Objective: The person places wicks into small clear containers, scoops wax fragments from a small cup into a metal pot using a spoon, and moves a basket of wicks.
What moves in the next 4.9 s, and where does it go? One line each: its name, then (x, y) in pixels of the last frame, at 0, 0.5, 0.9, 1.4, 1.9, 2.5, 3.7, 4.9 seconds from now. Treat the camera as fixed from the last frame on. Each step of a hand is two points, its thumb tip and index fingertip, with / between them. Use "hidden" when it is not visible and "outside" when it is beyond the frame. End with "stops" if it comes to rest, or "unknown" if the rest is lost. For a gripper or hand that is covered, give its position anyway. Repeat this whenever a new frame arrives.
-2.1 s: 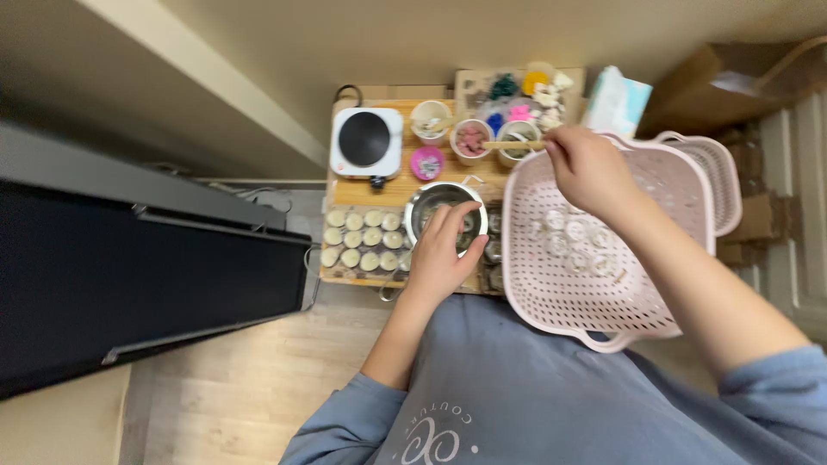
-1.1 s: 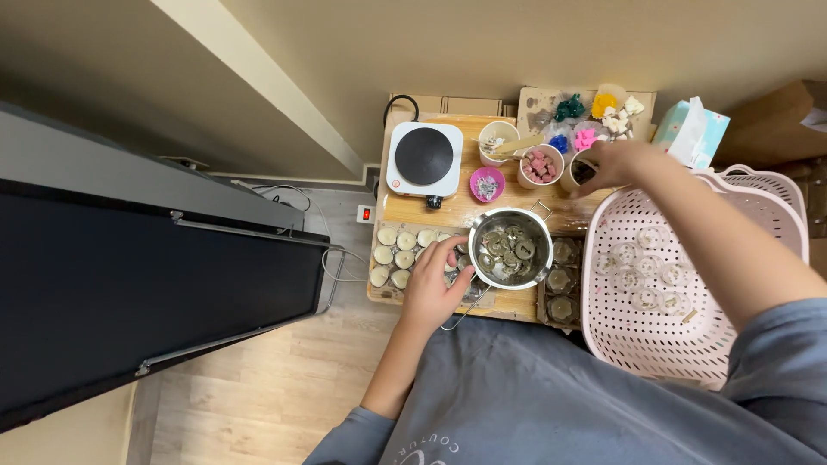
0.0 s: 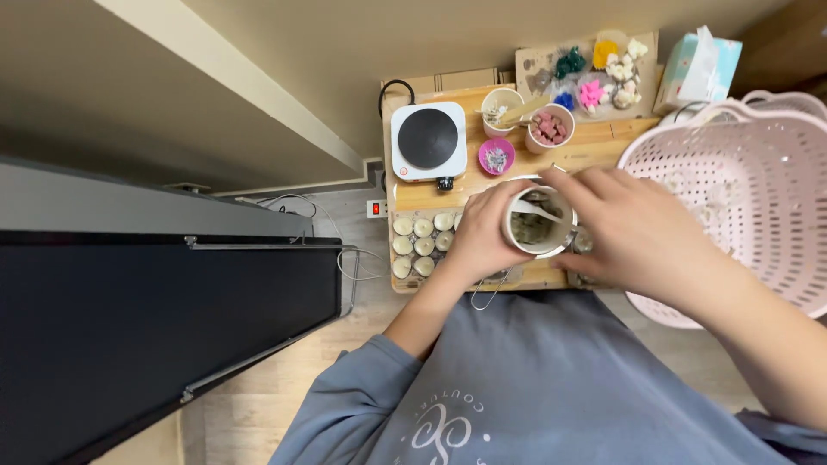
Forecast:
paper cup of gray-green wax fragments: (538, 221) (510, 218) (508, 214) (462, 196) (476, 200) (509, 193) (486, 204) (493, 217)
white plastic spoon: (538, 212) (535, 218) (556, 218) (537, 219) (530, 219) (557, 211) (555, 217) (526, 235)
left hand: (545, 251)/(530, 185) (525, 256)/(522, 197) (524, 250)/(520, 192) (484, 228)/(467, 180) (486, 233)/(474, 183) (500, 230)/(496, 179) (487, 232)/(479, 181) (488, 236)/(492, 192)
right hand: (565, 266)/(546, 182) (567, 249)/(566, 234) (601, 231)/(595, 224) (549, 250)/(548, 237) (545, 243)/(543, 231) (578, 237)/(579, 228) (585, 232)/(578, 228) (553, 236)/(545, 237)

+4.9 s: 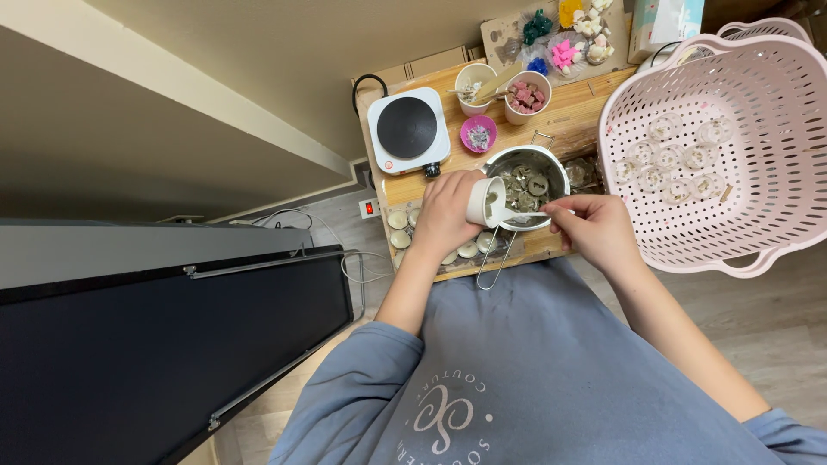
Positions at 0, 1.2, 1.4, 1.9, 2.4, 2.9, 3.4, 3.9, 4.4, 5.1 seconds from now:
paper cup of gray-green wax fragments: (486, 203) (487, 194) (480, 191) (487, 198) (489, 200) (494, 198) (498, 191) (496, 191) (499, 196) (488, 193)
white plastic spoon: (525, 214) (553, 200) (548, 188) (519, 194) (520, 211) (535, 199) (550, 193) (527, 194) (523, 202) (550, 185)
right hand: (551, 211)/(544, 213) (585, 199)/(569, 198) (574, 204)/(564, 198) (540, 216)/(531, 205) (545, 203)/(529, 210) (563, 187)/(546, 195) (581, 191)/(565, 196) (548, 213)/(541, 208) (546, 209)/(538, 209) (584, 190)/(570, 192)

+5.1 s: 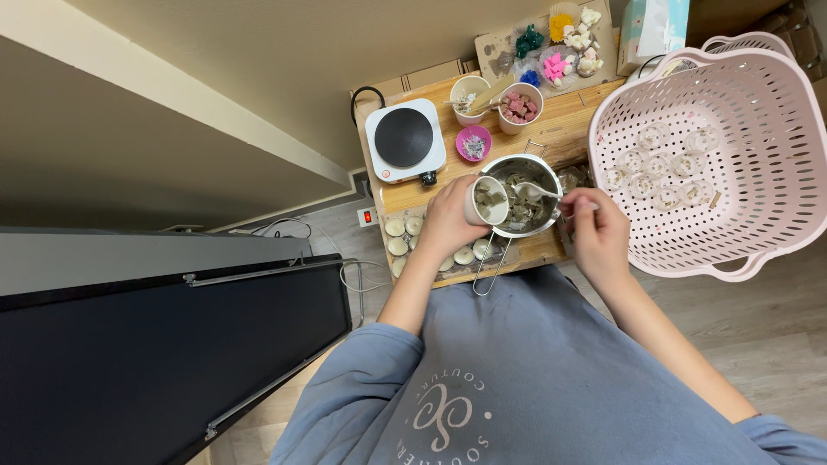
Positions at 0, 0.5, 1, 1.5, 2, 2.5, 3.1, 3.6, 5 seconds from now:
paper cup of gray-green wax fragments: (486, 201) (490, 203) (493, 204) (482, 200) (489, 201) (499, 204) (501, 206) (485, 198) (506, 210)
white plastic spoon: (547, 194) (526, 198) (530, 210) (552, 193) (544, 200) (515, 214) (529, 201) (556, 191) (530, 199)
left hand: (490, 228)/(477, 178) (493, 231)/(483, 179) (495, 232)/(487, 178) (487, 226)/(474, 176) (499, 228)/(482, 176) (505, 233)/(492, 181) (507, 236)/(494, 180) (493, 226)/(478, 176) (514, 242)/(504, 185)
right hand: (580, 198)/(567, 200) (546, 217)/(539, 210) (559, 198)/(547, 211) (588, 187)/(573, 194) (576, 205)/(566, 205) (531, 219)/(525, 215) (556, 193)/(541, 202) (593, 185)/(575, 192) (565, 187)/(551, 196)

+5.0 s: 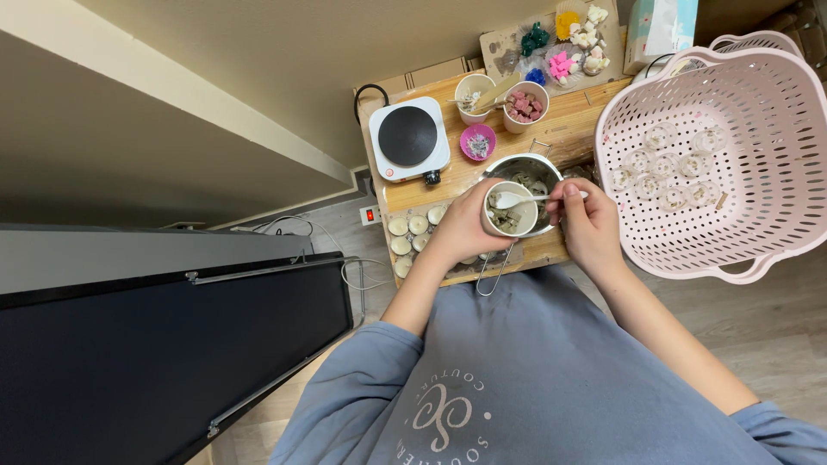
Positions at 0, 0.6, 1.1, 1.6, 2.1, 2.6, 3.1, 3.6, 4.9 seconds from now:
paper cup of gray-green wax fragments: (509, 209) (496, 202) (491, 200) (505, 205) (506, 199) (500, 199) (485, 193) (504, 200) (480, 193)
white plastic spoon: (534, 198) (567, 188) (560, 188) (524, 209) (539, 204) (547, 194) (551, 183) (520, 196) (558, 178)
left hand: (516, 242)/(507, 184) (506, 228)/(492, 174) (502, 225)/(488, 173) (508, 226)/(505, 180) (508, 226)/(502, 172) (508, 227)/(494, 172) (493, 219)/(478, 171) (504, 220)/(496, 171) (482, 218)/(473, 170)
right hand: (569, 186)/(555, 195) (611, 184)/(592, 191) (589, 205)/(580, 206) (548, 207)/(542, 214) (571, 185)/(556, 197) (585, 178)/(569, 192) (579, 196)/(572, 195) (543, 205)/(537, 205) (593, 190)/(583, 191)

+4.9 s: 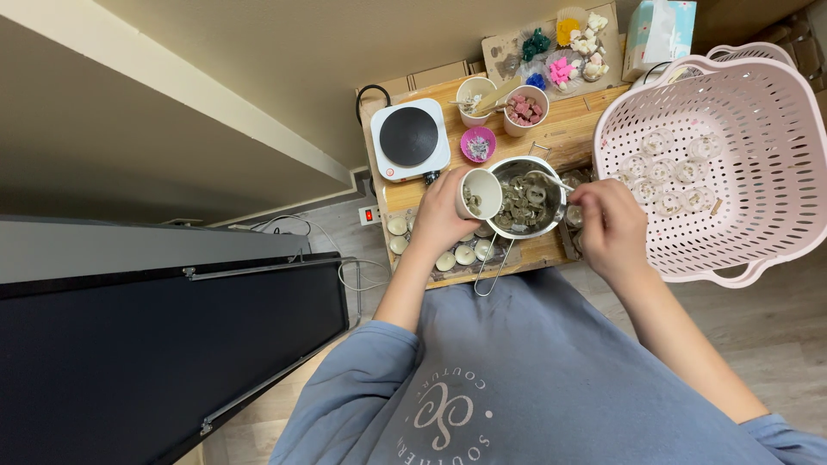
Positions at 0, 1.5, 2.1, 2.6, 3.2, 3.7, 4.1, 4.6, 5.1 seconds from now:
paper cup of gray-green wax fragments: (479, 195) (504, 199) (503, 199) (482, 189) (494, 195) (503, 200) (504, 201) (503, 202) (478, 189)
white plastic spoon: (557, 181) (526, 203) (532, 198) (556, 178) (535, 196) (521, 201) (527, 205) (541, 198) (561, 181)
left hand: (480, 220)/(473, 171) (503, 226)/(498, 174) (505, 227)/(493, 173) (490, 214)/(472, 166) (497, 222)/(485, 169) (509, 229)/(492, 171) (513, 234)/(498, 173) (513, 235)/(500, 177) (489, 220)/(470, 166)
right hand: (591, 194)/(581, 194) (551, 190)/(540, 203) (569, 187)/(555, 198) (591, 195)/(585, 195) (562, 203)/(558, 209) (549, 194)/(540, 204) (556, 191)/(545, 208) (575, 182)/(565, 196) (595, 189)/(588, 195)

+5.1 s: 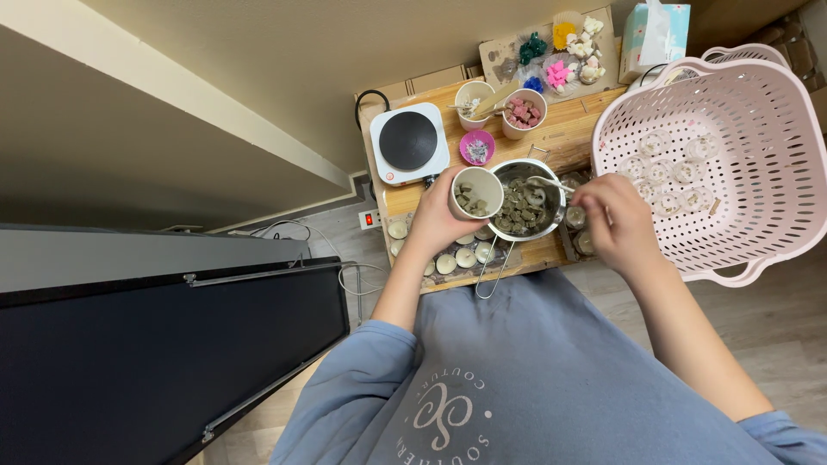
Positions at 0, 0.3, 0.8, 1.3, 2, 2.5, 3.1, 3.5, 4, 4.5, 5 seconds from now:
paper cup of gray-green wax fragments: (476, 194) (480, 194) (498, 202) (501, 204) (502, 198) (502, 199) (488, 193) (492, 193) (500, 200) stops
white plastic spoon: (557, 185) (556, 185) (512, 206) (518, 212) (529, 207) (526, 206) (559, 186) (551, 188) (523, 201) (529, 206) (538, 201)
left hand: (487, 224)/(468, 170) (488, 220)/(473, 169) (502, 221)/(494, 173) (503, 230)/(496, 176) (502, 227)/(492, 173) (506, 229)/(493, 171) (493, 217)/(478, 166) (498, 218)/(484, 166) (500, 228)/(491, 172) stops
right hand: (591, 193)/(584, 199) (583, 205)/(576, 206) (537, 217)/(531, 217) (542, 207)/(540, 214) (557, 196)/(551, 212) (561, 192)/(552, 206) (597, 191)/(590, 199) (578, 207)/(573, 209) (549, 204)/(545, 211) (559, 193)/(550, 210) (575, 183)/(566, 200)

